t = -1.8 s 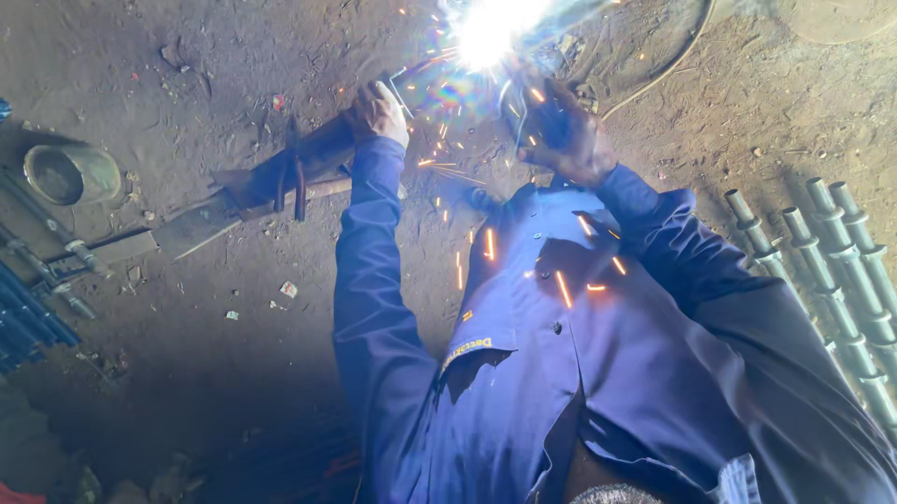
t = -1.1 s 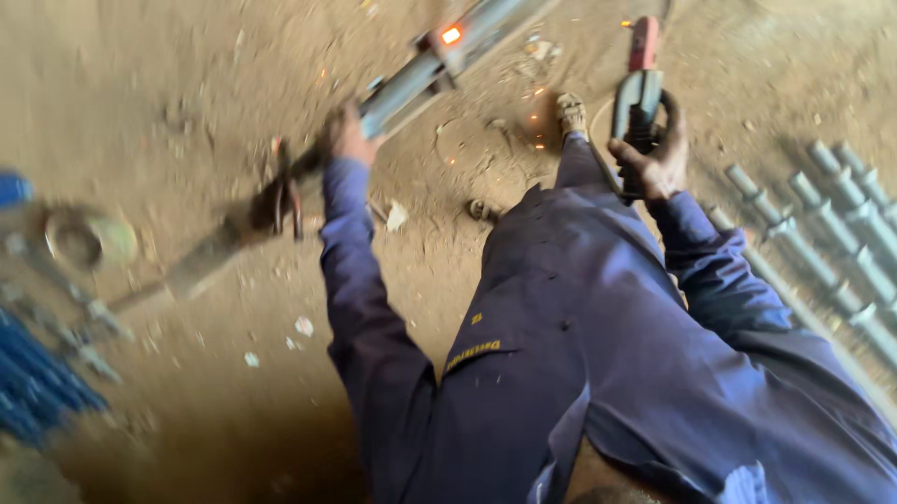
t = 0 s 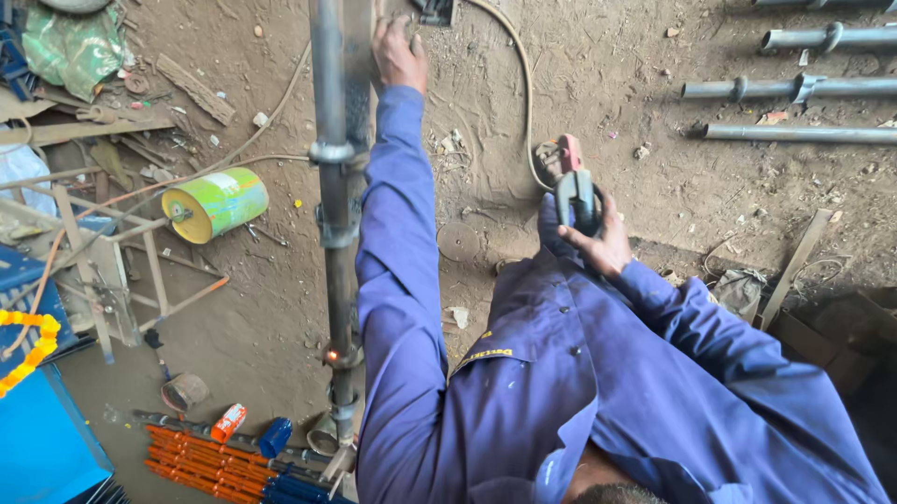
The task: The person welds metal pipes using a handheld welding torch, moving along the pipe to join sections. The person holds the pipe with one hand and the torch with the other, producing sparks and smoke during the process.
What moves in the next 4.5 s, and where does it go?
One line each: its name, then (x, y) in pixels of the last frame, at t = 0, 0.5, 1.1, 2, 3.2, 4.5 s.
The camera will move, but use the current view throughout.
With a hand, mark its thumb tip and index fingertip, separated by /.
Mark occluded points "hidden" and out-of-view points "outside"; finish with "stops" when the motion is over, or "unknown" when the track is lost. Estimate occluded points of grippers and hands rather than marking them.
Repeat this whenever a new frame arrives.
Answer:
electrode holder (welding torch) with red tip: (573, 189) (603, 168) (578, 170) (390, 344) (359, 383) (357, 375)
small metal piece: hidden hidden (417, 40) (323, 400) (324, 398) hidden
left hand: (418, 33)/(405, 13) (412, 3)/outside (426, 42)/(419, 43) (349, 379)/(349, 382) (398, 390)/(396, 392) (477, 370)/(473, 373)
right hand: (560, 231)/(597, 182) (584, 205)/(621, 166) (565, 205)/(598, 158) (426, 372)/(386, 329) (396, 394)/(346, 370) (391, 387)/(346, 362)

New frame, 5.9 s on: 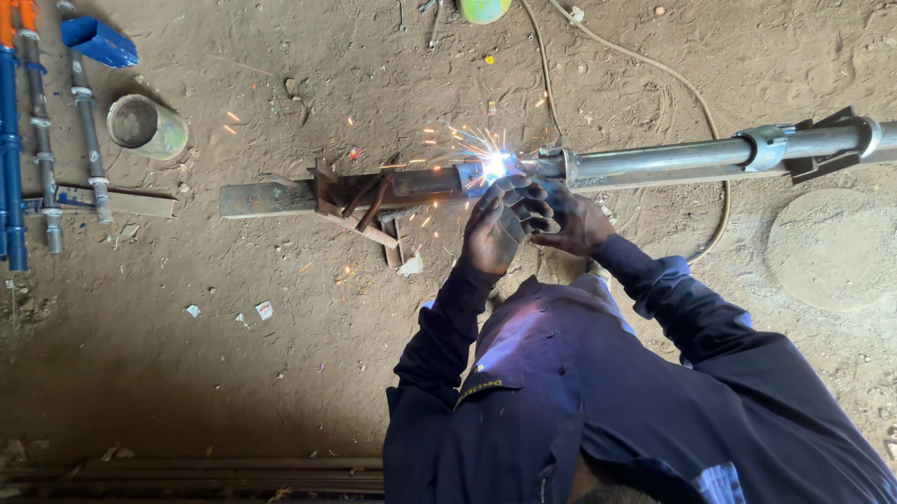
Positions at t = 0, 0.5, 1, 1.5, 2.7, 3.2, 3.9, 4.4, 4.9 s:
electrode holder (welding torch) with red tip: (540, 200) (538, 199) (540, 201) (539, 200) (586, 209) (596, 240) (693, 280) (889, 371) outside
left hand: (493, 202)/(524, 180) (495, 204)/(525, 181) (497, 202)/(527, 183) (497, 201)/(527, 183) (429, 247)/(433, 234) (468, 199)/(461, 158) (490, 208)/(484, 173) (684, 308)/(698, 286) outside
right hand: (533, 243)/(546, 179) (530, 244)/(545, 176) (532, 243)/(541, 184) (533, 244)/(553, 180) (575, 257)/(608, 203) (583, 283)/(616, 232) (673, 320)/(716, 277) (845, 387)/(894, 379) (887, 446)/(891, 453)

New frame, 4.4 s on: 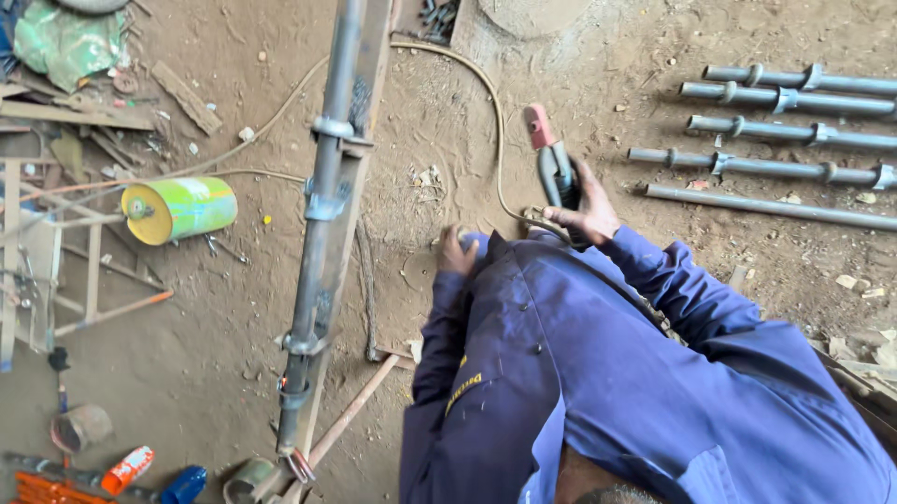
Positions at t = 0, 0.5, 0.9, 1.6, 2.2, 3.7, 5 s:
electrode holder (welding torch) with red tip: (551, 161) (664, 147) (632, 97) (668, 120) (678, 119) (515, 234) (545, 225)
thin welding rod: hidden hidden hidden hidden (532, 168) (421, 312) (475, 204)
left hand: (477, 240)/(461, 221) outside outside outside (535, 110)/(541, 107) (450, 291)/(439, 270) (317, 441)/(292, 457)
right hand: (545, 214)/(565, 152) (634, 170)/(657, 149) (601, 129)/(625, 123) (635, 153)/(671, 135) (659, 158)/(684, 137) (548, 258)/(523, 229) (538, 244)/(542, 240)

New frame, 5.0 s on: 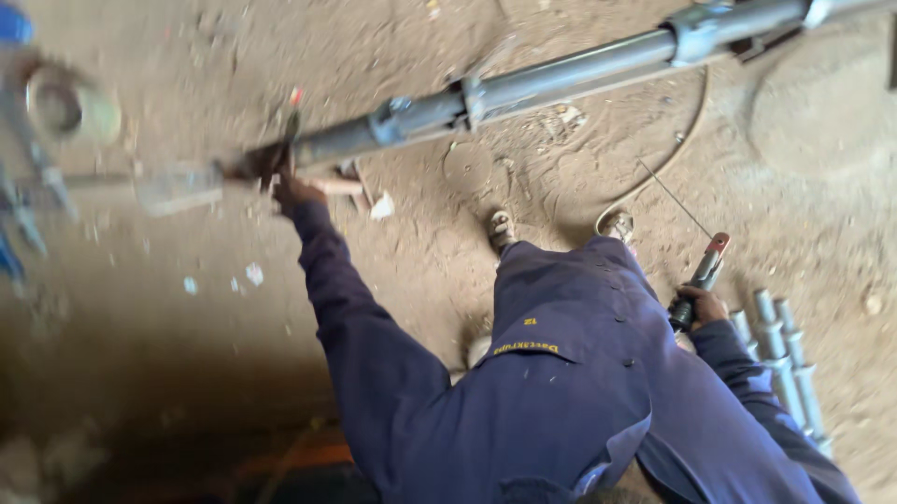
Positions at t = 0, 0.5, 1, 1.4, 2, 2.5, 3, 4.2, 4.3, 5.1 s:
electrode holder (welding torch) with red tip: (701, 277) (723, 304) (827, 313) outside outside outside outside outside outside (879, 277)
red-handled pliers: (285, 157) (426, 202) outside outside outside outside outside outside outside outside
thin welding rod: (677, 200) (763, 198) (886, 161) outside outside outside outside outside outside outside
left hand: (309, 177)/(271, 159) (406, 212)/(400, 233) (708, 210)/(689, 214) (840, 263)/(816, 267) (817, 109)/(815, 105) (817, 63)/(812, 64) outside outside outside (805, 322)/(793, 254)
right hand: (674, 280)/(677, 280) (695, 303)/(696, 297) (784, 319)/(789, 304) (883, 328)/(870, 284) outside (892, 301)/(890, 276) outside outside outside (812, 303)/(820, 275)

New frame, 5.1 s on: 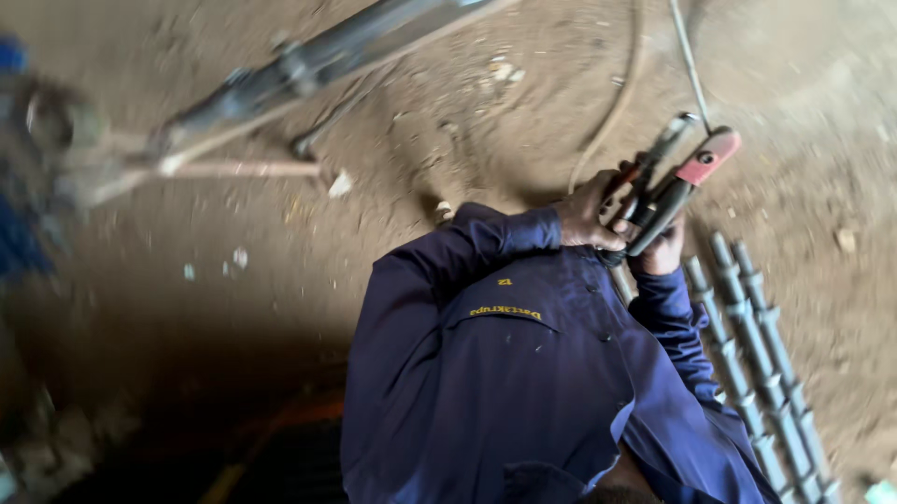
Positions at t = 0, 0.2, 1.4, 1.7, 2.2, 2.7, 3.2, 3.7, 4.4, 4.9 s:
electrode holder (welding torch) with red tip: (676, 189) (569, 173) (362, 234) (349, 230) (335, 231) (318, 235) (341, 243) (347, 217) (348, 243) (328, 233)
red-handled pliers: (648, 165) (504, 153) (181, 114) (198, 109) stops
thin welding rod: (690, 63) (538, 57) (283, 146) (272, 147) (259, 151) (244, 156) (271, 161) (284, 144) (263, 154) (247, 153)
small metal piece: (690, 119) (531, 112) hidden hidden hidden hidden hidden hidden hidden hidden
left hand: (621, 242)/(623, 178) (496, 224)/(484, 161) (167, 148)/(155, 104) (165, 135)/(155, 112) (167, 132)/(159, 113) (166, 131)/(158, 112) (163, 129)/(152, 108) stops
right hand: (619, 222)/(631, 195) (558, 211)/(552, 180) (349, 281)/(379, 212) (339, 280)/(365, 209) (327, 281)/(349, 210) (320, 282)/(329, 209) (337, 288)/(352, 217) (338, 259)/(363, 195) (341, 290)/(360, 220) (323, 282)/(341, 211)

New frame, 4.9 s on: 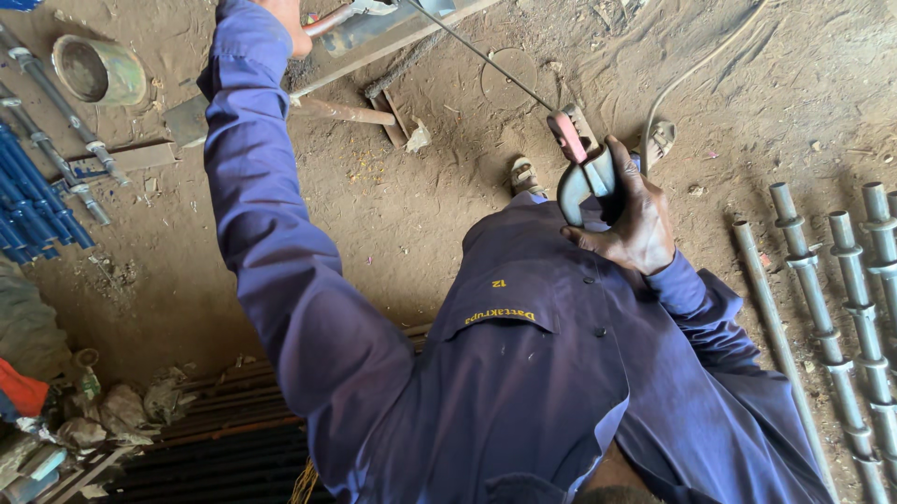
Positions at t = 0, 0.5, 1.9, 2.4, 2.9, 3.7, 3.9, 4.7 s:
electrode holder (welding torch) with red tip: (586, 168) (583, 166) (570, 172) (570, 169) (570, 168) (569, 166) stops
red-handled pliers: (341, 14) (340, 16) hidden (325, 20) (339, 11) (341, 9) (341, 10) outside
thin welding rod: (484, 56) (483, 55) (489, 72) (504, 80) (485, 65) (481, 62) (480, 62) (474, 59)
right hand: (569, 234)/(615, 136) (566, 234)/(611, 133) (555, 232)/(602, 133) (557, 229)/(603, 131) (555, 226)/(600, 131) (553, 227)/(597, 129) (552, 228)/(596, 132) (547, 224)/(590, 131)

